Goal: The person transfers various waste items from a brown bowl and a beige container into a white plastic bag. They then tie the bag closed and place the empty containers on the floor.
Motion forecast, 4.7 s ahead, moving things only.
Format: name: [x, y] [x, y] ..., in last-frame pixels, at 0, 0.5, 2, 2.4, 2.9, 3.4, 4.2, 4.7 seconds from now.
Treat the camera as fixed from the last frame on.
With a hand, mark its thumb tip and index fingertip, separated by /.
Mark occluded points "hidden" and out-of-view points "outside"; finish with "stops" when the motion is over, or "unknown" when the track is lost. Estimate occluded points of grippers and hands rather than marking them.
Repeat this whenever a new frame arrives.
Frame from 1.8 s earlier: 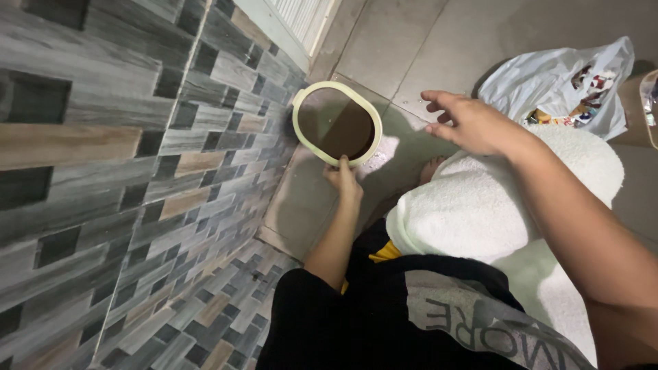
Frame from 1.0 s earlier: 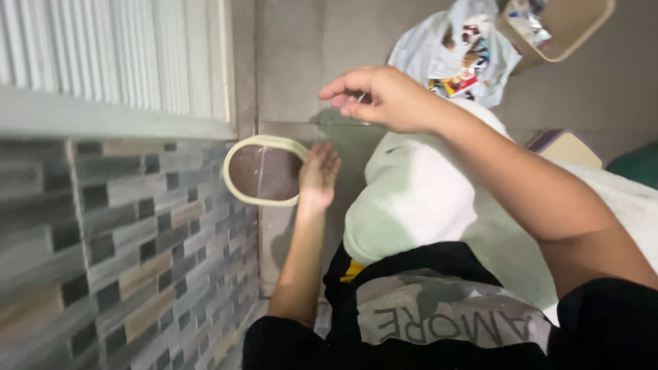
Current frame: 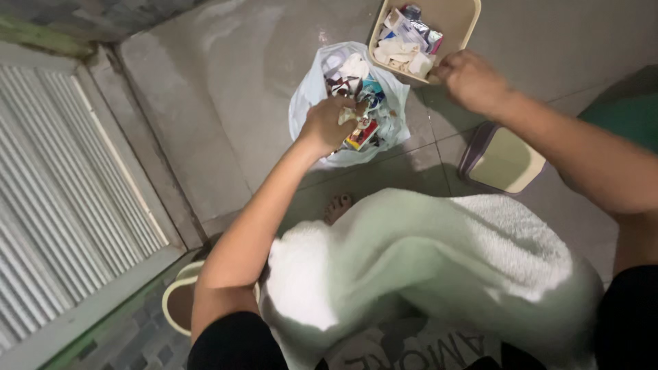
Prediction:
beige rectangular bin: [425, 37] [424, 43] [425, 45] [425, 45] [437, 64] stops
large white crumpled tissue: [396, 51] [396, 51] [396, 51] [396, 51] [396, 51] [396, 51] [414, 63] [342, 92]
left hand: [353, 123]/[351, 104] [351, 122]/[346, 100] [333, 122]/[318, 109] [316, 122]/[309, 104] [319, 127]/[317, 104] [317, 121]/[317, 97] stops
right hand: [452, 89]/[436, 72] [444, 101]/[438, 90] [362, 120]/[346, 109] [431, 91]/[424, 64] [420, 127]/[418, 116] [424, 85]/[424, 82] [433, 87]/[438, 84] [354, 112]/[351, 105]

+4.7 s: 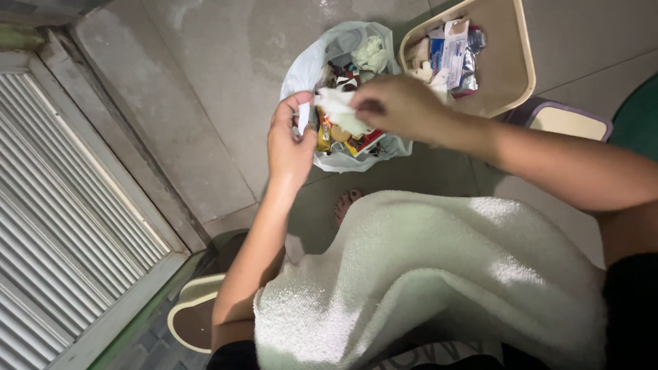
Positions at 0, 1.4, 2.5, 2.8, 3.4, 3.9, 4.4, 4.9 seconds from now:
blue soap box: [448, 51] [449, 66] [359, 78] [329, 86] stops
off-white tissue wad: hidden hidden hidden hidden hidden [439, 51] [452, 51] [385, 66]
right hand: [360, 116]/[355, 106] [450, 59]/[442, 47] [406, 79]/[381, 48] [344, 104]/[325, 78] [425, 44]/[435, 37] [453, 61]/[458, 58] [480, 58]/[481, 53] [413, 76]/[416, 64]

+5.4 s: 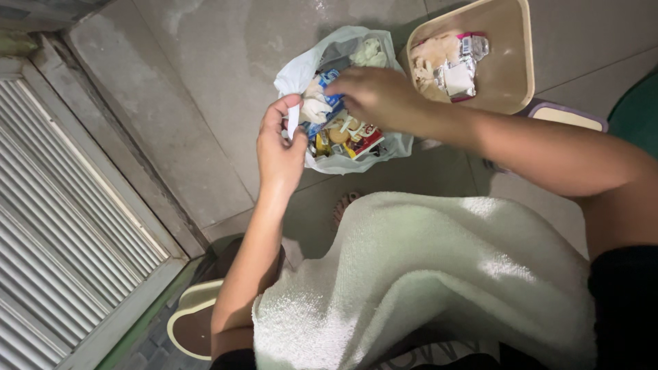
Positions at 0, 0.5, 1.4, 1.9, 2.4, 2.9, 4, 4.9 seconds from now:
small white wrapper: [459, 78] [459, 78] [457, 86] [386, 93] hidden hidden hidden hidden
small crumpled tissue: hidden hidden hidden hidden hidden hidden [443, 54] [402, 62]
right hand: [346, 104]/[331, 92] [476, 51]/[480, 51] [468, 77]/[473, 69] [396, 88]/[396, 72] [373, 82]/[365, 67] [440, 75]/[437, 67] [454, 69]/[460, 59] [359, 92]/[355, 82]

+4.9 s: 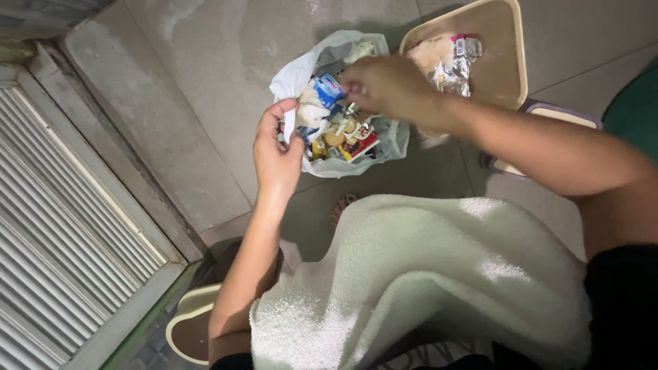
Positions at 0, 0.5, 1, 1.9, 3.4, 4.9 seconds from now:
small crumpled tissue: [401, 64] [377, 69] stops
small crumpled tissue: hidden hidden [416, 59] [362, 59] [361, 85] [361, 85]
right hand: [351, 96]/[347, 87] [434, 73]/[433, 65] [422, 62]/[417, 58] [376, 75]/[381, 64] [425, 90]/[431, 82] [435, 74]/[439, 67]

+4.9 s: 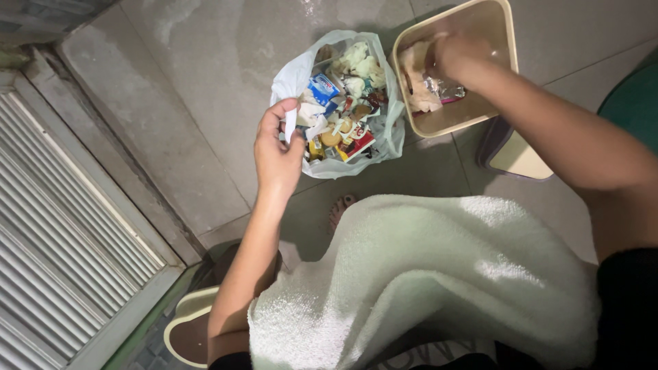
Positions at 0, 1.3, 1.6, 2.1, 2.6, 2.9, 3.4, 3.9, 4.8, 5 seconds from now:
small tissue scrap: hidden [417, 79] [349, 116] [351, 102] stops
brown stained tissue: hidden hidden [420, 58] [420, 58] [414, 66] [419, 64] [422, 53] [311, 103] [328, 63] [328, 63]
right hand: [429, 75]/[433, 67] [416, 73]/[420, 70] [363, 125]/[362, 119] [438, 73]/[437, 64] [429, 62]/[431, 63] [439, 63]/[443, 58] [446, 73]/[450, 51] [335, 120]/[322, 99] [423, 65]/[434, 54] [427, 61]/[433, 55]

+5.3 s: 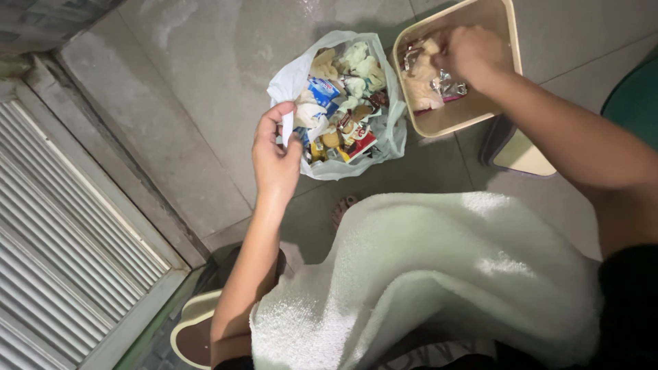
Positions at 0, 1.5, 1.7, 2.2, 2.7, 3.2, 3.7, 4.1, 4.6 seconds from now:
brown stained tissue: [425, 62] [313, 126] stops
brown stained tissue: [425, 95] [425, 95] [421, 95] [424, 91] [397, 93] [316, 109] stops
small beige paper scrap: hidden [439, 46] [439, 46] [439, 46] [436, 48] [434, 49] [432, 51] [432, 43] [423, 54]
right hand: [434, 62]/[445, 51] [435, 96]/[442, 83] [435, 91]/[438, 87] [441, 94]/[445, 83] [415, 92]/[412, 76] [402, 80]/[400, 71] [448, 55]/[443, 54] [441, 48]/[440, 46] [438, 63]/[441, 55]

